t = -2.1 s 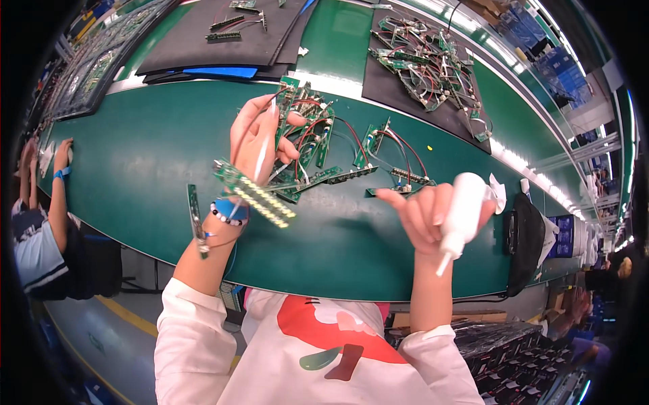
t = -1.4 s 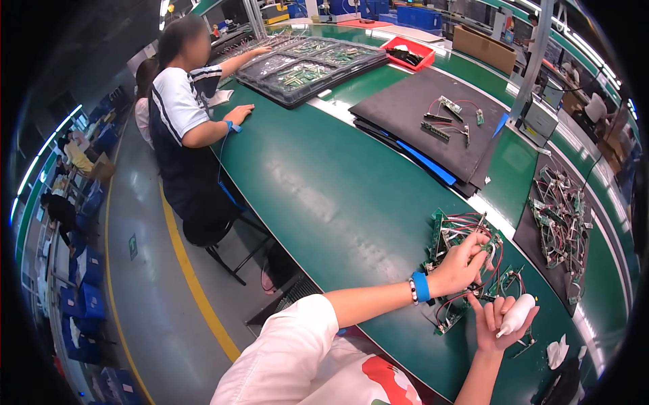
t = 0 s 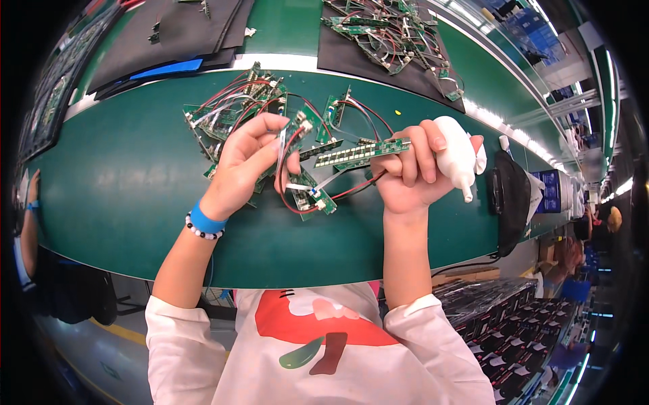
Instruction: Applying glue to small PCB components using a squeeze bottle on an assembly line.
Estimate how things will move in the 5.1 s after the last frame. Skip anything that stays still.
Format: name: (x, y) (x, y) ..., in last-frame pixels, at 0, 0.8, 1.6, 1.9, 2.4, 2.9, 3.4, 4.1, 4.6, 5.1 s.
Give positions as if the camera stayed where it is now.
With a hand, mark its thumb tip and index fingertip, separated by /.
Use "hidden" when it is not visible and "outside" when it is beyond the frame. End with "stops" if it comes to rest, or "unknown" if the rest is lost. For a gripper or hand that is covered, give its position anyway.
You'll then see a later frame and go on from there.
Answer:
white glue squeeze bottle: (456, 154) (439, 170) (459, 162) (461, 163) (478, 210) (483, 201) (476, 166) (478, 166) (481, 151) (460, 159)
wired three-board PCB assembly with LED strip: (322, 172) (309, 176) (334, 173) (337, 173) (333, 192) (338, 186) (350, 174) (354, 169) (332, 167) (333, 176)
left hand: (280, 141)/(292, 127) (281, 136)/(292, 120) (321, 175)/(323, 153) (317, 163)/(321, 162) (322, 167)/(322, 169) (310, 155)/(304, 156) (321, 176)/(321, 179) (326, 178)/(323, 176) (297, 155)/(304, 143) (290, 143)/(307, 137)
right hand: (480, 139)/(444, 151) (481, 151)/(420, 173) (477, 142)/(444, 165) (479, 143)/(448, 168) (507, 220)/(459, 227) (520, 207)/(478, 216) (492, 151)/(467, 160) (490, 153)/(470, 159) (491, 141)/(470, 137) (474, 152)/(457, 147)

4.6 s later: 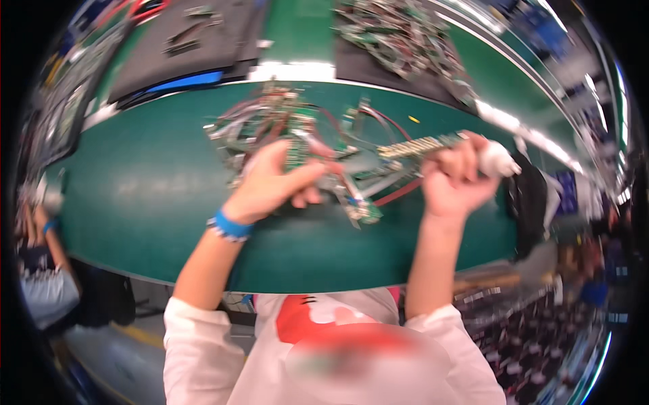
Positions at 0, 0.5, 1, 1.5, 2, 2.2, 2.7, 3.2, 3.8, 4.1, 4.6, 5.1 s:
white glue squeeze bottle: (497, 160) (478, 169) (490, 175) (483, 178) (489, 202) (485, 202) (510, 203) (497, 224) (471, 209) (481, 213) (512, 161) (494, 169)
wired three-board PCB assembly with LED strip: (355, 177) (353, 185) (371, 170) (359, 179) (389, 193) (375, 180) (378, 160) (329, 173) (367, 177) (342, 154) (374, 163) (362, 180)
left hand: (321, 166)/(328, 154) (315, 154)/(330, 149) (320, 157)/(333, 155) (315, 153)/(332, 146) (336, 176)/(359, 179) (323, 163)/(345, 164) (287, 137)/(312, 135) (316, 144)/(330, 139) (340, 187)/(339, 174) (326, 119)/(328, 123) (390, 125)/(394, 93) (356, 114)/(347, 112)
right hand: (507, 150)/(486, 147) (491, 160)/(474, 157) (494, 170)/(491, 159) (483, 175)/(481, 168) (498, 202)/(494, 186) (501, 217)/(486, 185) (528, 207)/(505, 192) (514, 218)/(496, 219) (484, 194)/(466, 207) (488, 205)/(478, 204) (527, 163)/(510, 162) (510, 168)/(493, 166)

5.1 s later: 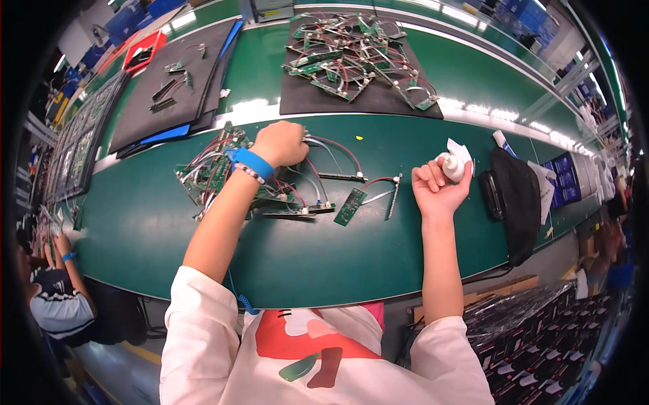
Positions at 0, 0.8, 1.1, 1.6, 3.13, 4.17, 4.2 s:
white glue squeeze bottle: (452, 166) (455, 175) (392, 178) (336, 204) (319, 217) (429, 167) (435, 167)
wired two-board green PCB assembly: (289, 157) (216, 157) (232, 191) (266, 199) (268, 204) (336, 191) (342, 189)
left hand: (300, 142)/(293, 141) (218, 120)/(234, 116) (258, 166)/(265, 165) (284, 195)/(291, 201) (286, 195)/(291, 195) (311, 205)/(322, 205) (310, 205)/(322, 203)
right hand: (474, 161)/(448, 164) (484, 161)/(448, 169) (437, 166)/(379, 165) (324, 213)/(332, 185) (288, 213)/(315, 195) (450, 152)/(409, 162) (459, 156)/(417, 163)

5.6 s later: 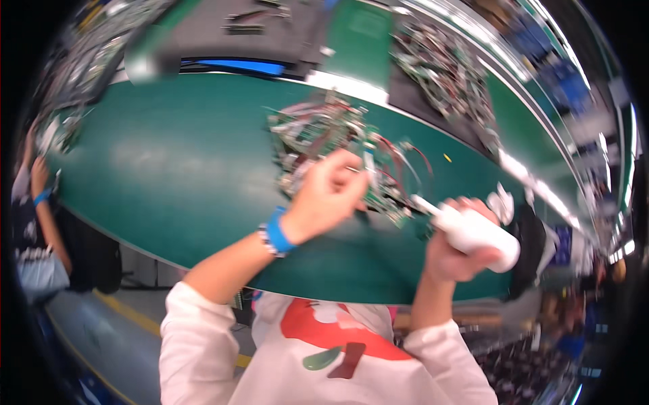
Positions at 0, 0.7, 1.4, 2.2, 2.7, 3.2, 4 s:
white glue squeeze bottle: (474, 235) (423, 212) (486, 209) (490, 223) (494, 222) (496, 222) (501, 217)
wired two-board green PCB assembly: (377, 187) (374, 185) (374, 188) (234, 22) stops
wired two-board green PCB assembly: hidden hidden hidden (287, 131) (286, 131) (335, 78) (377, 146)
left hand: (367, 179)/(363, 177) (371, 193)/(363, 196) (372, 186)/(366, 190) (246, 93)/(245, 87) (275, 142)/(260, 125) (334, 92)/(330, 69) (352, 122)/(373, 110)
right hand: (494, 258)/(474, 203) (402, 195)/(424, 177) (510, 210)/(481, 192) (510, 216)/(482, 216) (513, 216)/(486, 216) (515, 215)/(491, 215) (517, 210)/(496, 213)

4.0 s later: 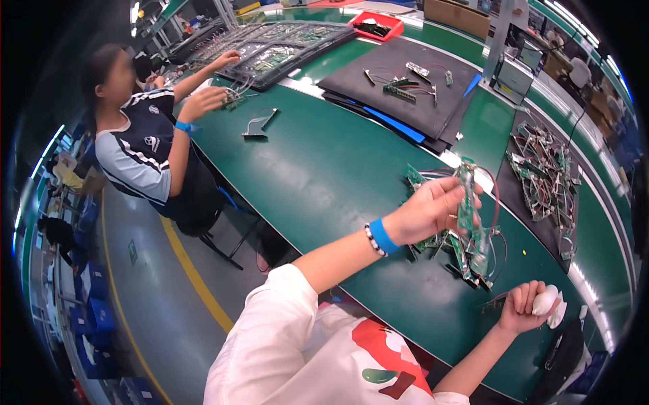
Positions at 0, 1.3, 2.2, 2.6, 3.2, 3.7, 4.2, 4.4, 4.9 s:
white glue squeeze bottle: (546, 301) (505, 282) (498, 278) (499, 280) (519, 262) (549, 296) (499, 291) (489, 286) (481, 281)
wired two-board green PCB assembly: (474, 213) (434, 255) (433, 265) (432, 265) (438, 280) (480, 265) (460, 263) (462, 251) (461, 250)
left hand: (464, 191)/(478, 188) (463, 244)/(468, 235) (465, 254)/(470, 233) (463, 258)/(467, 231) (468, 276)/(475, 248) (462, 236)/(472, 249) (459, 257)/(469, 243) (456, 259)/(467, 240) (455, 261)/(466, 235)
right hand: (560, 298)/(542, 296) (502, 275)/(507, 261) (488, 261)/(498, 259) (497, 273)/(502, 265) (543, 272)/(516, 254) (569, 312)/(548, 273) (484, 278)/(504, 265) (479, 270)/(496, 260) (470, 265)/(490, 258)

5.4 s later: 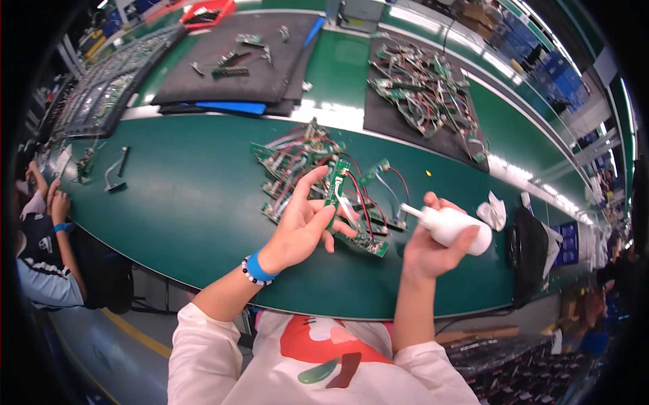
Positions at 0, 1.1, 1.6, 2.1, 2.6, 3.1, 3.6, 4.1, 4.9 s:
white glue squeeze bottle: (453, 229) (436, 219) (467, 217) (488, 227) (488, 236) (496, 268) (448, 241) (437, 240) (456, 232)
wired two-board green PCB assembly: (352, 211) (341, 201) (341, 201) (341, 201) (341, 201) (341, 201) hidden hidden hidden
wired two-board green PCB assembly: (276, 152) (276, 150) (287, 140) (373, 259) (366, 265) (349, 228) (353, 233) (350, 232) (369, 250)
left hand: (332, 203)/(325, 166) (266, 145)/(263, 143) (270, 108)/(288, 104) (376, 247)/(377, 225) (350, 262)/(359, 242) (373, 231)/(380, 227) (377, 247)/(383, 244) (377, 244)/(381, 243) (386, 269)/(390, 264)
right hand: (475, 234)/(447, 207) (455, 214)/(428, 202) (491, 216)/(470, 199) (510, 229)/(486, 215) (510, 239)/(487, 226) (521, 280)/(493, 248) (429, 233)/(470, 224) (416, 229)/(426, 229) (486, 232)/(441, 214)

